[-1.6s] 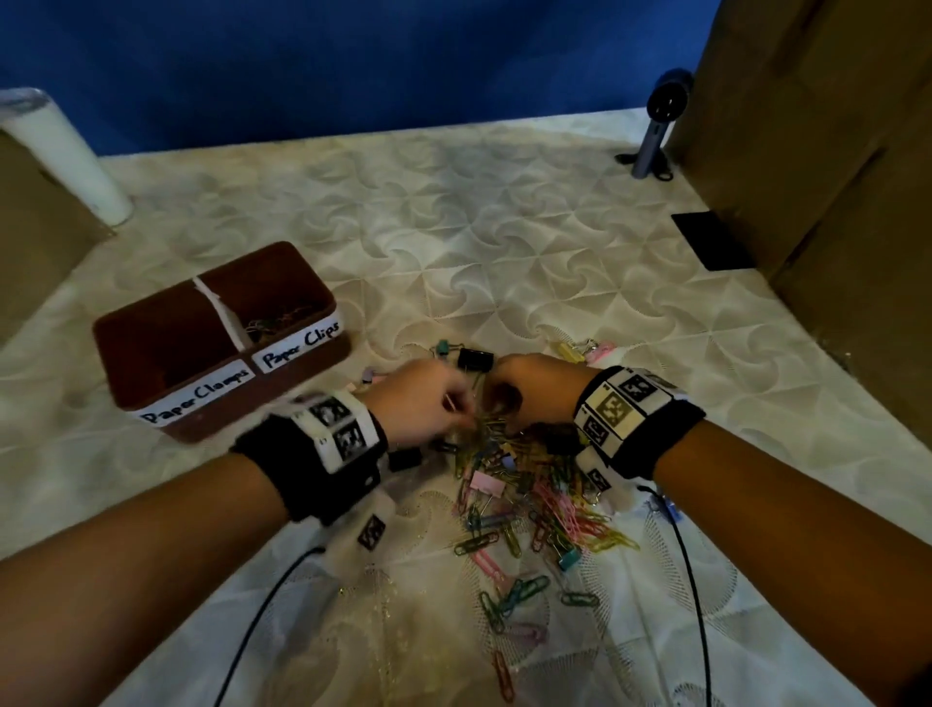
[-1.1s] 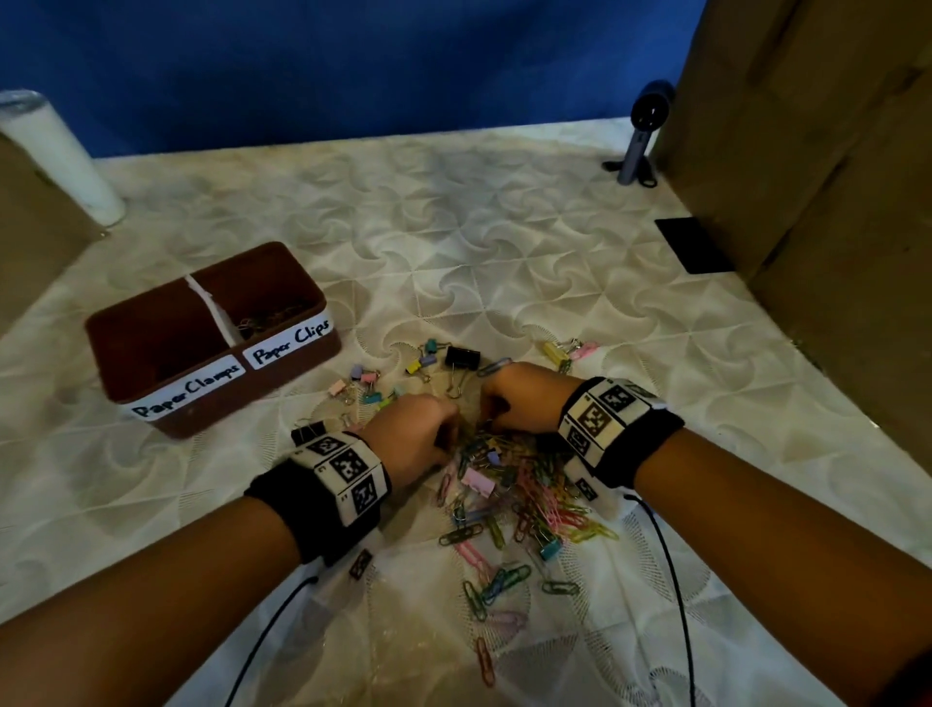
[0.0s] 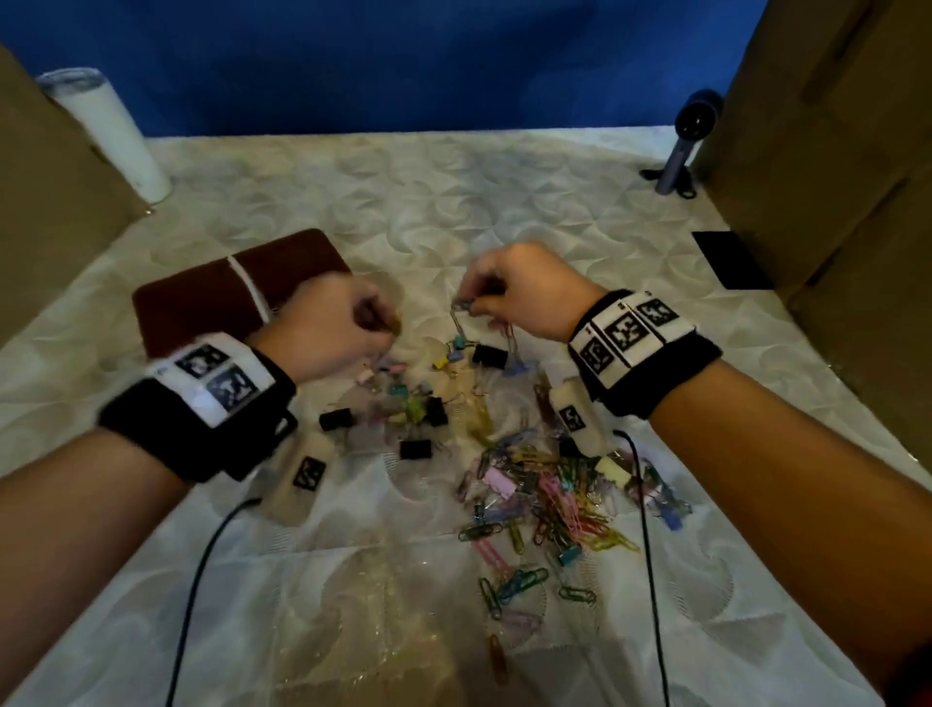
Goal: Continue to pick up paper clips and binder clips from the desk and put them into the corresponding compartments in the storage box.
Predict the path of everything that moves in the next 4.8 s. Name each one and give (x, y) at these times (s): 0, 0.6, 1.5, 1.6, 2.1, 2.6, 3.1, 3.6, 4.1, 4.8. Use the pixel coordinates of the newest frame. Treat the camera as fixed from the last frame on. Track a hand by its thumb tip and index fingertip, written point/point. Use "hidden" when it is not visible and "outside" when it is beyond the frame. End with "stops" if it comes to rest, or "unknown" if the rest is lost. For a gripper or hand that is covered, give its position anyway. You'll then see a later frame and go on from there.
small bunch of yellowish paper clips: hidden hidden hidden hidden hidden hidden hidden hidden (460, 407) (444, 372)
small bunch of bluish paper clips: hidden hidden hidden hidden hidden (524, 419) (540, 371) (521, 388) (522, 408) (509, 404)
left hand: (393, 343)/(397, 332) (273, 276)/(274, 249) (492, 452)/(495, 422) (490, 449)/(493, 427) (480, 446)/(481, 435) (449, 427)/(452, 419) (451, 453)/(454, 435) (453, 450)/(452, 444) (470, 409)/(468, 404) (488, 428)/(487, 424)
right hand: (471, 307)/(462, 303) (324, 242)/(314, 234) (524, 441)/(510, 429) (521, 449)/(510, 437) (525, 432)/(514, 426) (529, 413)/(523, 408) (542, 378)/(542, 365) (529, 403)/(531, 389) (538, 411)/(525, 400) (519, 405)/(524, 402)

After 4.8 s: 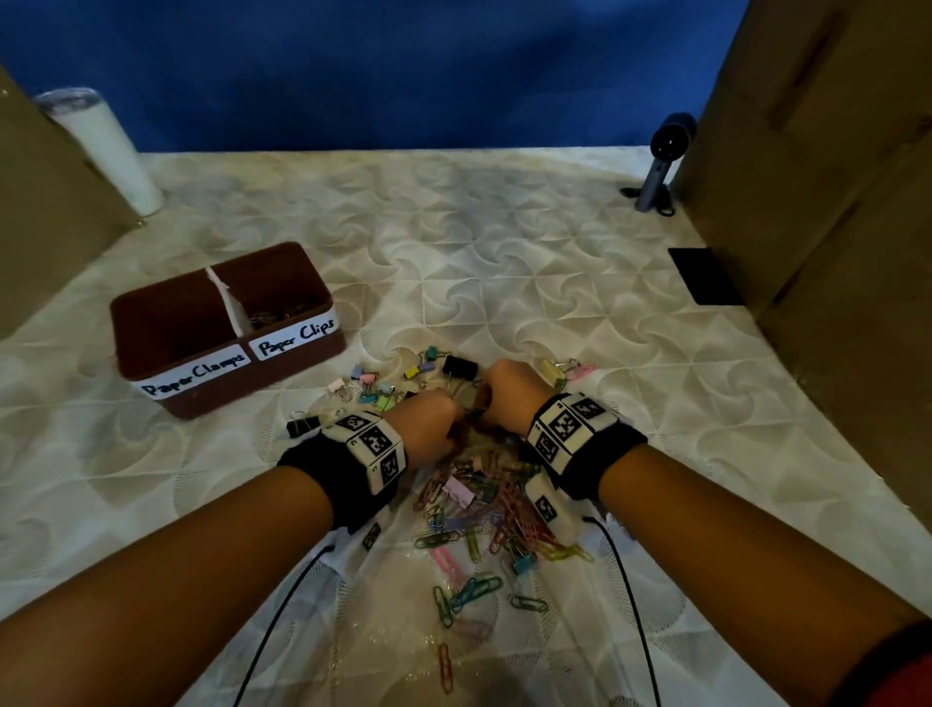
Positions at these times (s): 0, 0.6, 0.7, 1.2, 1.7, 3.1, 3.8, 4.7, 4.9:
small bunch of yellowish paper clips: (405, 381) (389, 348) (354, 326) hidden hidden hidden hidden hidden hidden
small bunch of bluish paper clips: (475, 414) (457, 385) (438, 369) (256, 242) hidden hidden hidden hidden hidden
bunch of purple and blue paper clips: hidden hidden hidden hidden hidden hidden (493, 364) (354, 301) (291, 229)
small bunch of pink paper clips: hidden hidden hidden hidden hidden hidden (444, 482) (273, 349) (239, 282)
left hand: (453, 438)/(453, 434) (393, 365)/(395, 364) (359, 346)/(356, 342) (257, 286)/(247, 294) (347, 298)/(344, 288) (438, 499)/(435, 464) (438, 483)/(437, 474) (270, 367)/(272, 361) (242, 300)/(235, 295)
right hand: (484, 415)/(489, 412) (468, 390)/(460, 380) (445, 364)/(441, 355) (261, 250)/(261, 243) (439, 297)/(428, 291) (503, 427)/(505, 420) (500, 380)/(500, 370) (365, 303)/(346, 289) (298, 232)/(285, 215)

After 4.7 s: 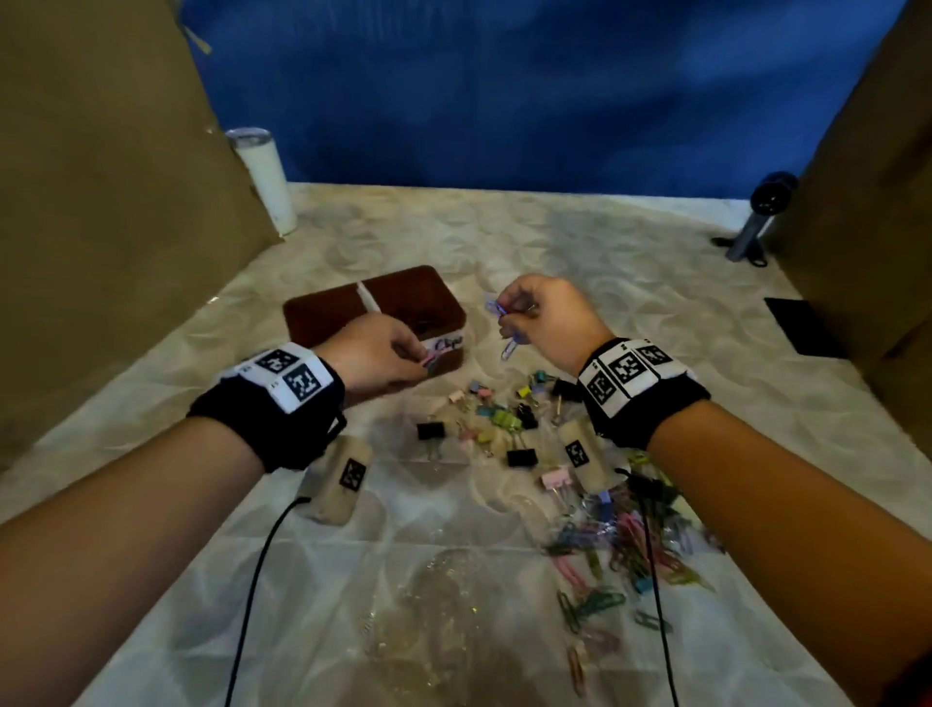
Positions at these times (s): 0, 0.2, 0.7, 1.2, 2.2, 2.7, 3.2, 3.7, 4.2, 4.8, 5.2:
pink binder clip: (556, 478) (556, 478) (556, 478) (552, 475) (521, 446) stops
bunch of purple and blue paper clips: (502, 321) (453, 255) hidden hidden hidden hidden hidden hidden hidden hidden hidden
small bunch of pink paper clips: (431, 356) (404, 296) hidden hidden hidden hidden hidden hidden hidden hidden hidden
small bunch of purple paper clips: hidden hidden hidden hidden hidden hidden hidden hidden (554, 484) (413, 265) hidden
bunch of pink and yellow paper clips: hidden hidden hidden hidden hidden hidden hidden hidden (603, 492) (456, 257) (453, 284)
left hand: (429, 371)/(427, 366) (405, 311)/(398, 307) (470, 331)/(468, 322) (564, 495)/(570, 464) (580, 543)/(573, 527) (576, 545)/(578, 520) (572, 542)/(567, 528) (572, 539)/(569, 529) (546, 502)/(543, 492) (417, 287)/(410, 284) (426, 285)/(424, 279)
right hand: (510, 323)/(499, 309) (459, 257)/(450, 243) (516, 302)/(514, 299) (567, 437)/(563, 427) (617, 429)/(610, 424) (618, 427)/(612, 425) (636, 524)/(630, 503) (621, 514)/(607, 495) (614, 473)/(605, 464) (451, 262)/(453, 247) (438, 289)/(437, 281)

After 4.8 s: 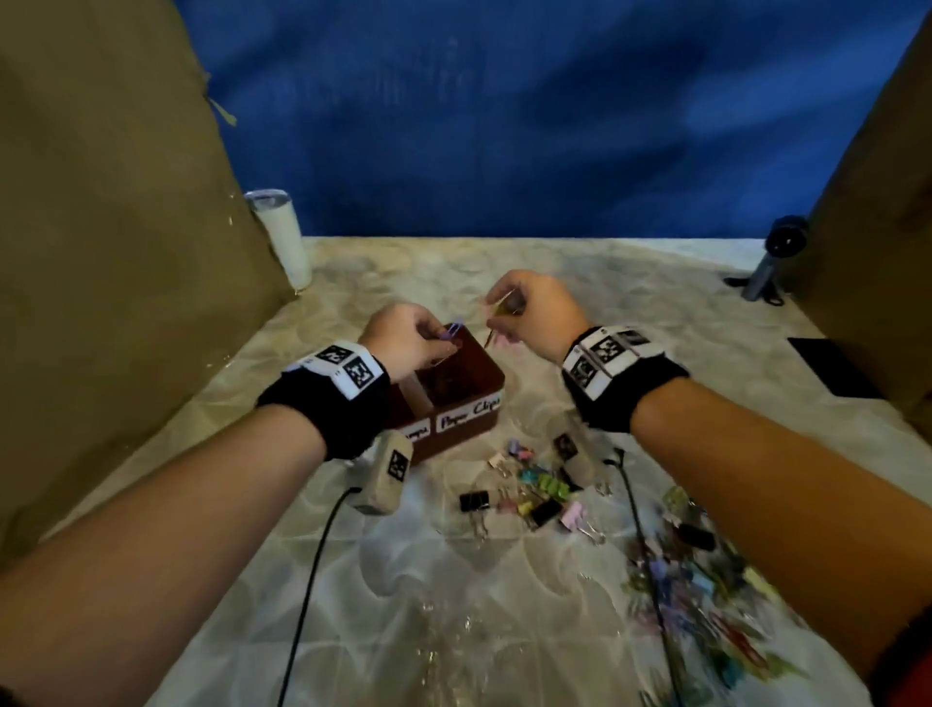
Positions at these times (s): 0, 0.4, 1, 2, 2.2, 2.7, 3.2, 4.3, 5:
bunch of pink and yellow paper clips: (495, 318) (490, 344) hidden hidden hidden hidden hidden hidden hidden
small bunch of colored paper clips: hidden hidden hidden (668, 603) (666, 607) (625, 521) hidden hidden hidden
left hand: (457, 351)/(450, 347) (467, 348)/(462, 340) (735, 694)/(665, 597) (637, 609)/(638, 603) (635, 601)/(635, 601) (562, 528)/(556, 520) (448, 354)/(436, 353) outside (615, 612)/(601, 592)
right hand: (491, 323)/(492, 307) (476, 350)/(473, 341) (735, 645)/(701, 589) (674, 611)/(660, 575) (677, 609)/(667, 595) (639, 520)/(630, 507) (458, 344)/(456, 337) outside/(727, 705) (748, 652)/(739, 635)

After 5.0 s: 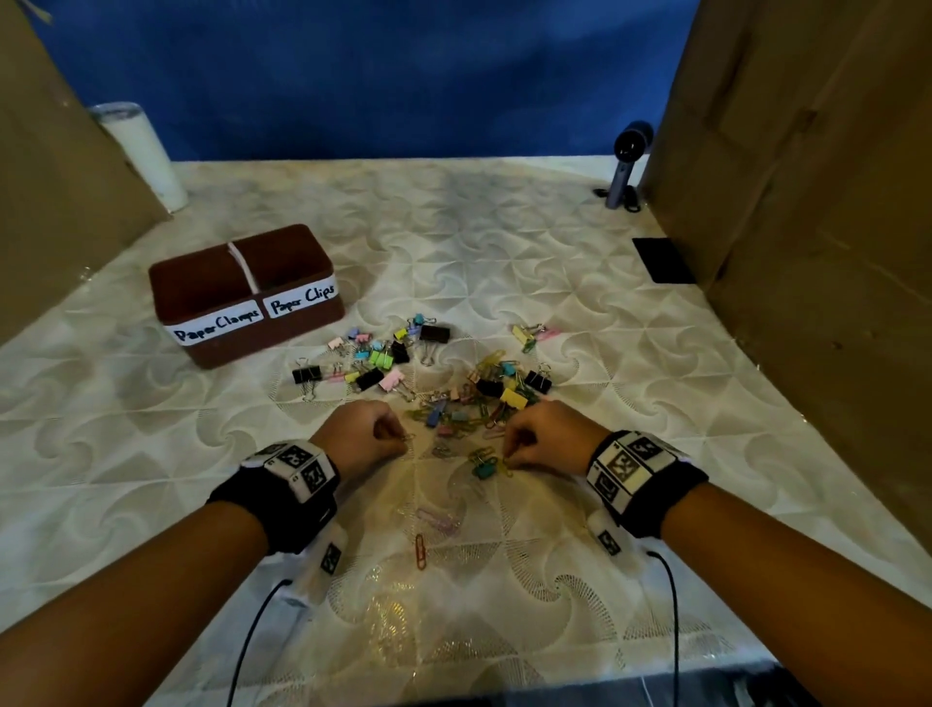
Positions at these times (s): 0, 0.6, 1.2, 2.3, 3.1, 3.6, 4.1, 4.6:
blue binder clip: (434, 417) (434, 417) hidden hidden hidden hidden hidden (380, 402)
left hand: (409, 447)/(402, 434) (407, 444)/(409, 437) (447, 447)/(457, 426) (419, 415)/(418, 412) (404, 433)/(402, 432) (397, 419)/(402, 414) (428, 411)/(437, 405) (367, 407)/(380, 396)
right hand: (504, 463)/(505, 454) (515, 461)/(523, 447) (502, 434)/(501, 428) (471, 429)/(464, 419) (495, 459)/(487, 448) (501, 463)/(492, 449) (502, 458)/(497, 459) (501, 466)/(498, 461)

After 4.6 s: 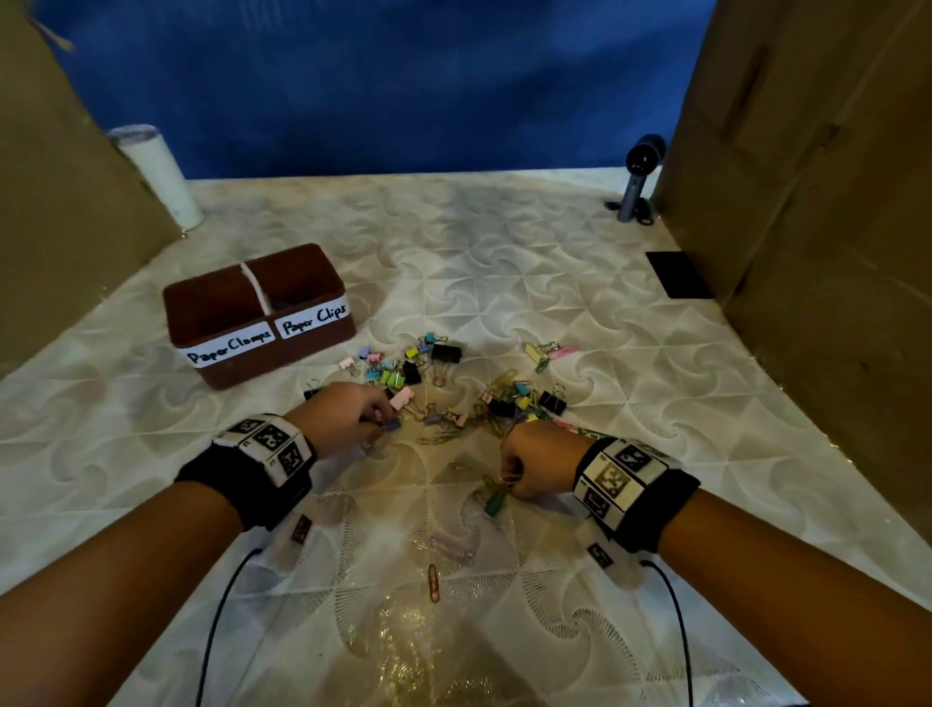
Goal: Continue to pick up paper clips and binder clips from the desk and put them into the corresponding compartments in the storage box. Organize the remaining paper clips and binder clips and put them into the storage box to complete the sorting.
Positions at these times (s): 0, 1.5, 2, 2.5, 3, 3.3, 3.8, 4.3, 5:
teal binder clip: (494, 503) (490, 504) (490, 504) (490, 504) (493, 504) hidden hidden hidden (499, 462)
left hand: (378, 429)/(390, 418) (369, 351)/(371, 352) (274, 273)/(281, 272) (362, 367)/(366, 359) (452, 597)/(475, 540) (455, 558)/(457, 542) (446, 536)/(453, 527) (433, 462)/(430, 461) (447, 452)/(443, 447)
right hand: (515, 491)/(511, 486) (459, 358)/(454, 353) (296, 273)/(300, 257) (389, 392)/(390, 381) (496, 509)/(487, 492) (505, 480)/(504, 473) (486, 513)/(484, 491) (501, 510)/(495, 505) (517, 442)/(511, 437)

